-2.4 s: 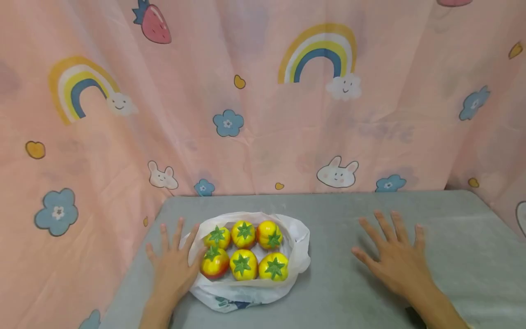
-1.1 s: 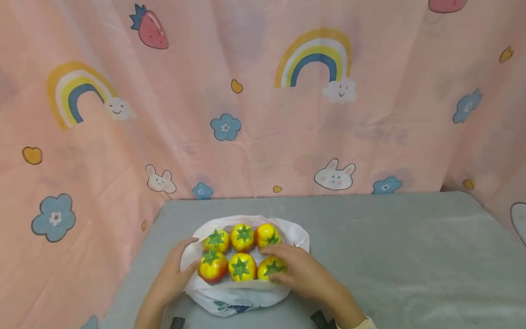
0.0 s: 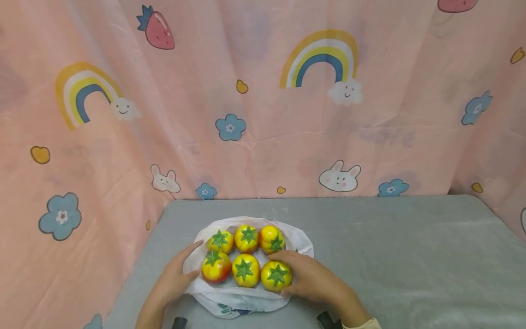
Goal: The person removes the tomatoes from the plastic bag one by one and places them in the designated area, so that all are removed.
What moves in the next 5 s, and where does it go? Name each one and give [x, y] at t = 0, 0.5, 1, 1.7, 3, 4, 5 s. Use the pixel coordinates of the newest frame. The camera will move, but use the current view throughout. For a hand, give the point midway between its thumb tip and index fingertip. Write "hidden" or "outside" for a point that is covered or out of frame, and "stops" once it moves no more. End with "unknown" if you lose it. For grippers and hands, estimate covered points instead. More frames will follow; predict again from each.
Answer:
yellow-red tomato: [276, 276] [275, 277] [277, 276] [283, 261] [308, 238] [336, 232] [336, 237]
right hand: [281, 276] [281, 276] [282, 276] [288, 262] [314, 236] [344, 230] [343, 234]

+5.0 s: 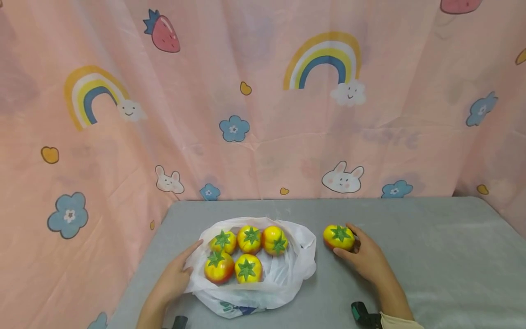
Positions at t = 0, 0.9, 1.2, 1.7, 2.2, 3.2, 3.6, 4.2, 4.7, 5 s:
yellow-red tomato: [275, 240] [275, 240] [275, 240] [275, 240] [275, 240] [274, 242] [275, 248] [278, 259] [279, 259] [279, 254]
right hand: [346, 235] [348, 235] [350, 234] [327, 220] [280, 214] [277, 235] [280, 243] [288, 252] stops

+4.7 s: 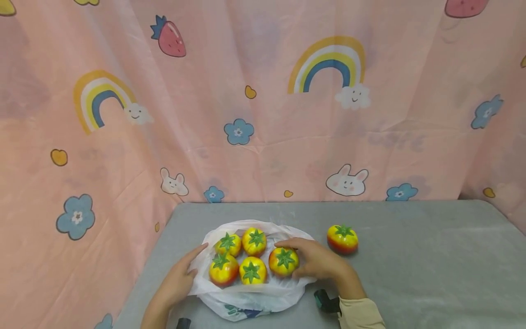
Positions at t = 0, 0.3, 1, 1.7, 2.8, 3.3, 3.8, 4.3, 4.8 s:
yellow-red tomato: [284, 261] [284, 257] [311, 256] [325, 260] [341, 255] [349, 257] [363, 246] [370, 240] [378, 238]
right hand: [291, 260] [291, 256] [317, 254] [328, 259] [346, 254] [355, 256] [367, 243] [374, 237] [382, 235]

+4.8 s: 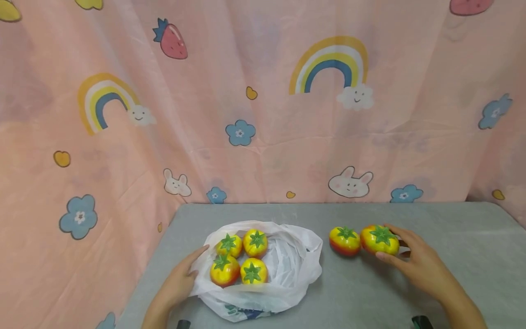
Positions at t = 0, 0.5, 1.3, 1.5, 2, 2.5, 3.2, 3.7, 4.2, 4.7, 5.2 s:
left hand: [211, 257] [209, 258] [212, 256] [211, 257] [213, 259] [212, 259] [209, 258] [210, 260] [214, 264] stops
right hand: [384, 238] [388, 237] [388, 236] [385, 233] [384, 235] [383, 238] [386, 233] [350, 228] [292, 219] [265, 219] [262, 241]

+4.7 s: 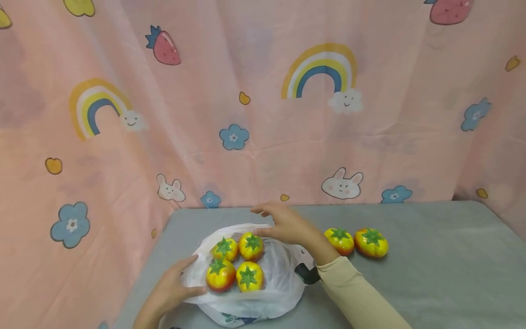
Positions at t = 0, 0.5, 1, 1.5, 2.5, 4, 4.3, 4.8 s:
yellow-red tomato: [251, 247] [251, 247] [251, 247] [254, 249] [260, 251] [286, 245] [297, 245] [325, 247]
right hand: [260, 221] [257, 244] [257, 249] [261, 248] [267, 251] [290, 242] [302, 243] [329, 245]

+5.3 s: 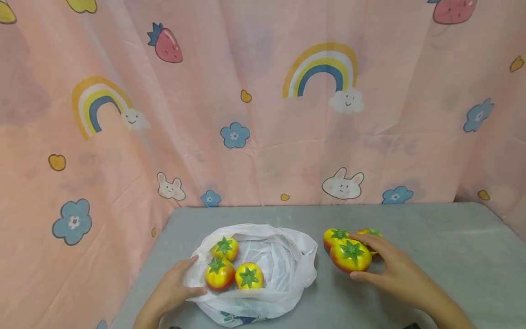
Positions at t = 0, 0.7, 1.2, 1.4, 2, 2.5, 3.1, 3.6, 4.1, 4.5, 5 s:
yellow-red tomato: [351, 256] [385, 243] [396, 238] [399, 236] [405, 234] [407, 238] [405, 243] stops
right hand: [353, 253] [388, 241] [398, 234] [402, 233] [410, 229] [411, 232] [410, 237] stops

